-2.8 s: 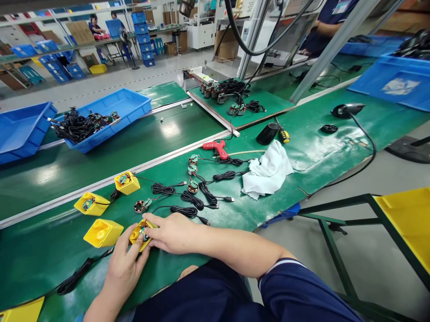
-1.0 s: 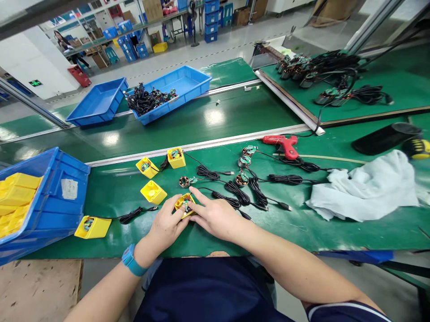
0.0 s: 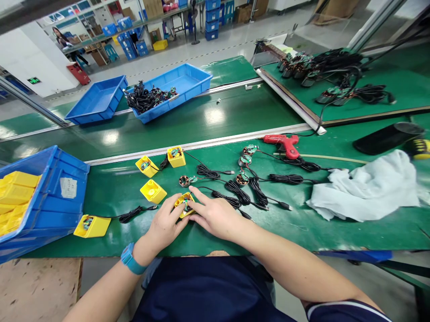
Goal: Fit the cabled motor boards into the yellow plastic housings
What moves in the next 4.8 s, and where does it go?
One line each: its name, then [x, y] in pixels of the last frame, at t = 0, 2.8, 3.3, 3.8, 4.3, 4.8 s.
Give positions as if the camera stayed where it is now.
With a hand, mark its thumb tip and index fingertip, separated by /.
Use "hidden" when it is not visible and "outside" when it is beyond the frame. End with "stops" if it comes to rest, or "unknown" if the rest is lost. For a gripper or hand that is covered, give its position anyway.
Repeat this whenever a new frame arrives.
left hand: [187, 214]/[187, 205] [193, 225]/[188, 213] [195, 226]/[187, 214] [194, 225]/[187, 216] [187, 218]/[193, 209] [186, 216]/[190, 206]

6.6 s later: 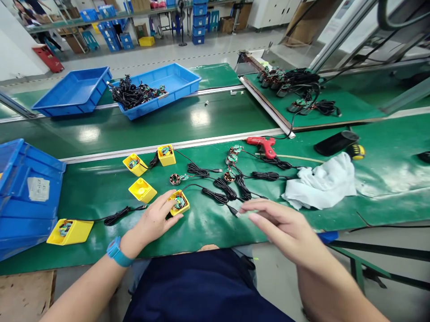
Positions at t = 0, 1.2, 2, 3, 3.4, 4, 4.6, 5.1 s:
left hand: [179, 214]/[178, 203] [177, 215]/[179, 204] [179, 218]/[176, 202] [175, 253]/[177, 264] [156, 237]/[152, 249] [156, 228]/[151, 230] [177, 216]/[166, 200] [177, 214]/[165, 197]
right hand: [248, 216]/[238, 212] [191, 213]/[194, 220] [213, 271]/[223, 270] [210, 217]/[212, 231] unknown

